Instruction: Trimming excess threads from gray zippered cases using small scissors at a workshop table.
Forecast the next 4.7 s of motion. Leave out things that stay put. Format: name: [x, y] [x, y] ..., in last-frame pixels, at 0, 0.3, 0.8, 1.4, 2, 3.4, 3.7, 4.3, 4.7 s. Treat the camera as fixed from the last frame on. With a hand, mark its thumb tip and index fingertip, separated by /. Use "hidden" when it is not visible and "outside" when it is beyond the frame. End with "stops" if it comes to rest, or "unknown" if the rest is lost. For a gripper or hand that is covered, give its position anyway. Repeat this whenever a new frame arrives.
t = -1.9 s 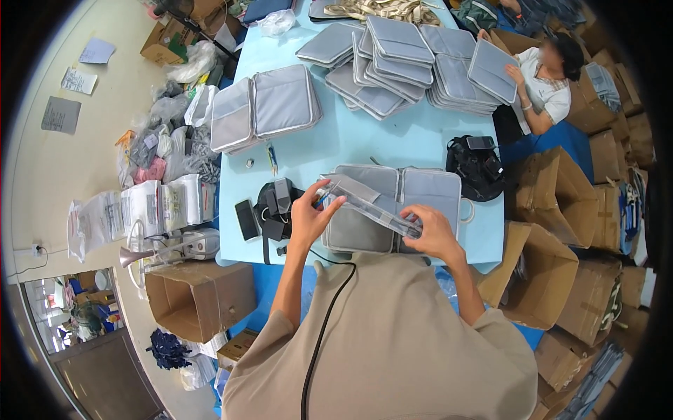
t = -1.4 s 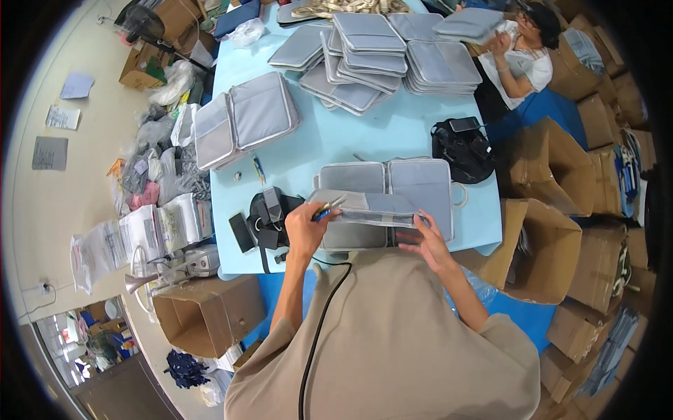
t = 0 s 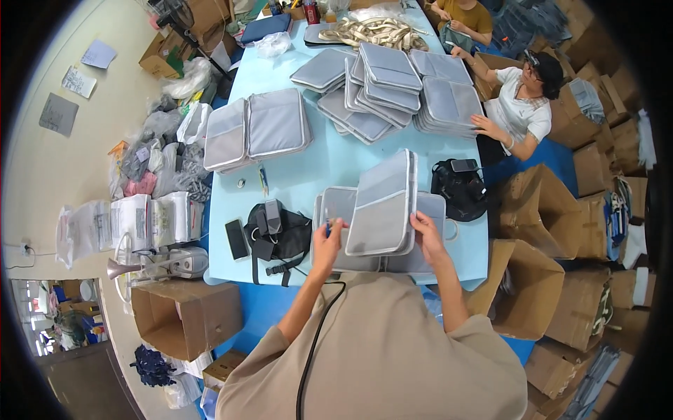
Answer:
gray zippered case: [382, 205] [386, 191] [378, 220] [380, 211] [357, 185] [383, 222] [374, 217] stops
gray zippered case: [392, 97] [392, 97] [392, 97] [392, 97] [392, 97] [392, 97] [392, 97] [394, 67] [340, 135]
small thread scissors: [327, 225] [325, 230] [347, 237] [339, 228] [292, 214] [330, 240] [329, 241] [327, 242] [298, 214]
left hand: [341, 220]/[348, 229] [342, 230]/[339, 229] [369, 251]/[360, 234] [357, 224]/[350, 229] [291, 214]/[295, 200] [338, 243]/[330, 249] [337, 244]/[329, 251] [337, 243]/[327, 250] [308, 209]/[313, 217]
right hand: [409, 215]/[401, 218] [431, 205]/[417, 201] [419, 205]/[406, 204] [363, 222]/[357, 236] [392, 227]/[400, 229] [384, 239]/[393, 242] [393, 136]/[391, 147] [396, 101]/[395, 104] [425, 190]/[433, 201]

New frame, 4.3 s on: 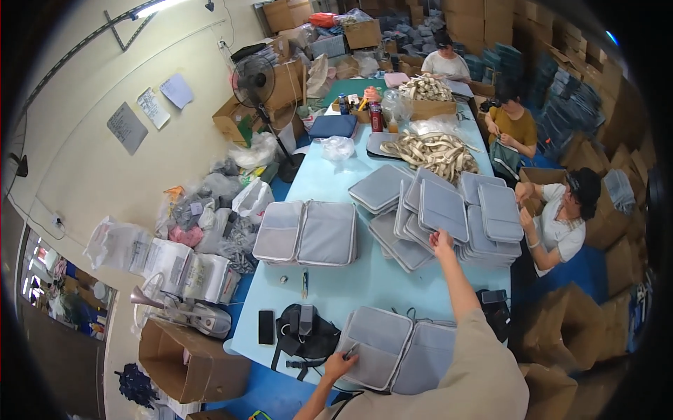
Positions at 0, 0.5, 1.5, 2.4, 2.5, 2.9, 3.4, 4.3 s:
gray zippered case: [443, 210] [371, 322] [341, 372] [327, 386] [327, 389] [331, 395] stops
small thread scissors: [350, 352] [330, 327] [316, 344] [308, 344] [316, 361] stops
left hand: [358, 355]/[348, 359] [340, 324]/[343, 332] [329, 344]/[327, 342] [304, 350]/[312, 349] [323, 362]/[321, 353] [333, 362]/[330, 352] [329, 358]/[327, 351] [329, 358]/[327, 351]
right hand: [441, 228]/[440, 231] [448, 328]/[453, 338] [429, 346]/[433, 346] [349, 349]/[347, 347] [351, 348]/[350, 345] [351, 347]/[351, 345] [352, 349]/[351, 347] [357, 346]/[358, 345]

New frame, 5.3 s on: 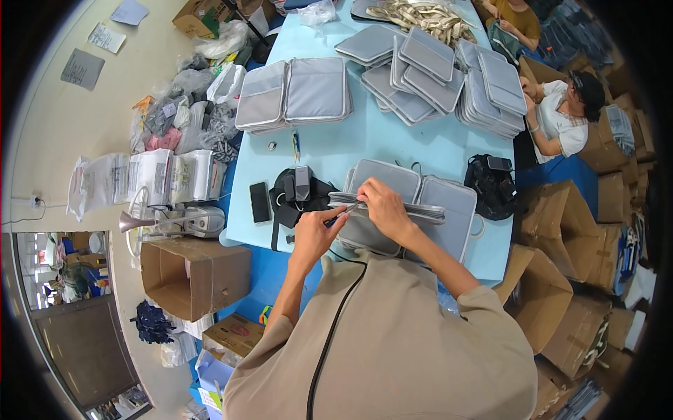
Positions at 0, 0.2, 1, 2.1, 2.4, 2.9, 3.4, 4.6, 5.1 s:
small thread scissors: [335, 218] [336, 218] [331, 219] [334, 218] [340, 219] [337, 222] [353, 219] [347, 222] [346, 223]
left hand: [347, 216]/[342, 207] [346, 216]/[342, 209] [343, 214]/[339, 203] [346, 218]/[340, 208] [351, 220]/[345, 209] [350, 218]/[345, 208] [363, 218]/[360, 209] [359, 222]/[357, 213] [360, 224]/[357, 214]
right hand: [362, 196]/[364, 196] [364, 196]/[365, 195] [368, 200]/[368, 198] [368, 205]/[366, 200] [368, 203]/[367, 199] [376, 191]/[382, 195] [377, 191]/[385, 196] [384, 213]/[382, 208] [384, 225]/[384, 223]

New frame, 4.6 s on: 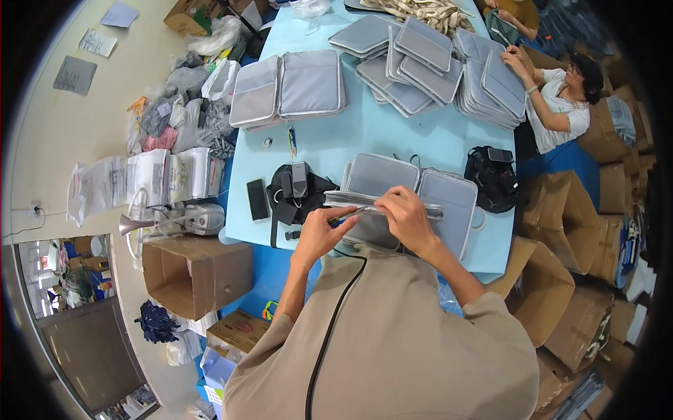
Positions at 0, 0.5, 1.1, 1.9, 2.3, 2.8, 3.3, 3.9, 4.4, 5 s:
small thread scissors: [344, 218] [343, 220] [336, 222] [349, 218] [347, 218] [345, 219] [343, 221] [343, 220] [330, 214] [329, 206]
left hand: [357, 219]/[354, 209] [358, 221]/[354, 210] [355, 224]/[352, 214] [362, 222]/[360, 213] [358, 221]/[356, 212] [358, 221]/[357, 211] [357, 222]/[356, 212] [357, 220]/[355, 213] [346, 208]/[345, 199] [345, 199]/[344, 193]
right hand: [382, 209]/[380, 205] [382, 222]/[382, 219] [373, 212]/[365, 204] [382, 209]/[380, 209] [382, 217]/[387, 213] stops

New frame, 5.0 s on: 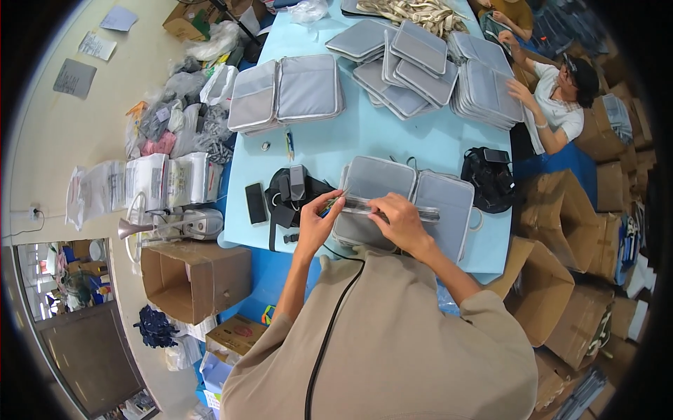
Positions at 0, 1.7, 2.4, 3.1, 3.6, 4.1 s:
small thread scissors: [327, 209] [316, 221] [314, 221] [316, 221] [323, 224] [324, 219]
left hand: [342, 202]/[341, 195] [327, 211]/[327, 202] [327, 212]/[326, 202] [330, 212]/[325, 198] [331, 226]/[324, 200] [333, 223]/[324, 199]
right hand: [373, 214]/[371, 206] [351, 206]/[351, 205] [355, 207]/[353, 207] [354, 222]/[345, 224] [350, 212]/[346, 214] [350, 216]/[345, 218]

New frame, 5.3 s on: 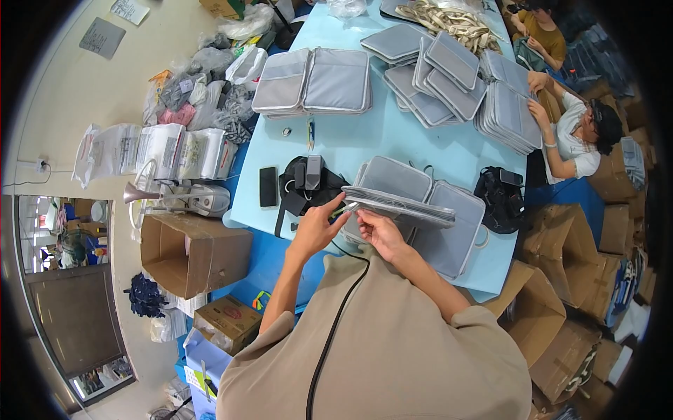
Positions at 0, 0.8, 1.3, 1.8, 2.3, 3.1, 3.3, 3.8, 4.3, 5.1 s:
small thread scissors: [342, 211] [335, 219] [339, 221] [338, 221] [350, 222] stops
left hand: [349, 216]/[342, 194] [351, 222]/[344, 195] [353, 226]/[343, 198] [353, 225]/[344, 195] [363, 224]/[355, 192] [360, 226]/[357, 197] stops
right hand: [362, 214]/[356, 213] [382, 214]/[374, 215] [379, 213]/[372, 215] [378, 214]/[371, 216] [377, 218]/[372, 220] [373, 222]/[369, 223] stops

